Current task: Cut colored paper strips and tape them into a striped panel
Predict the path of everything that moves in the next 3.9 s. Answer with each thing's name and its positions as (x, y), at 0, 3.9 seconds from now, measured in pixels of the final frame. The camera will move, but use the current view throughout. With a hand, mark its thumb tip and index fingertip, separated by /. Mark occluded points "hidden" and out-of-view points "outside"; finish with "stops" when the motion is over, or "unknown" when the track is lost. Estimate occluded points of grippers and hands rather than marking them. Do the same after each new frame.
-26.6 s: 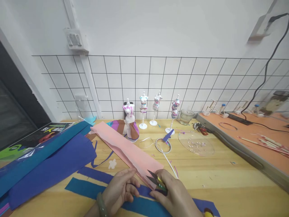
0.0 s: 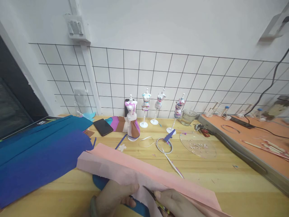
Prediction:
pink paper sheet: (147, 178) (138, 176)
small thread snips: (156, 200) (152, 191)
left hand: (141, 182)/(141, 179) (141, 190)/(143, 179)
right hand: (156, 191)/outside (147, 187)/(158, 208)

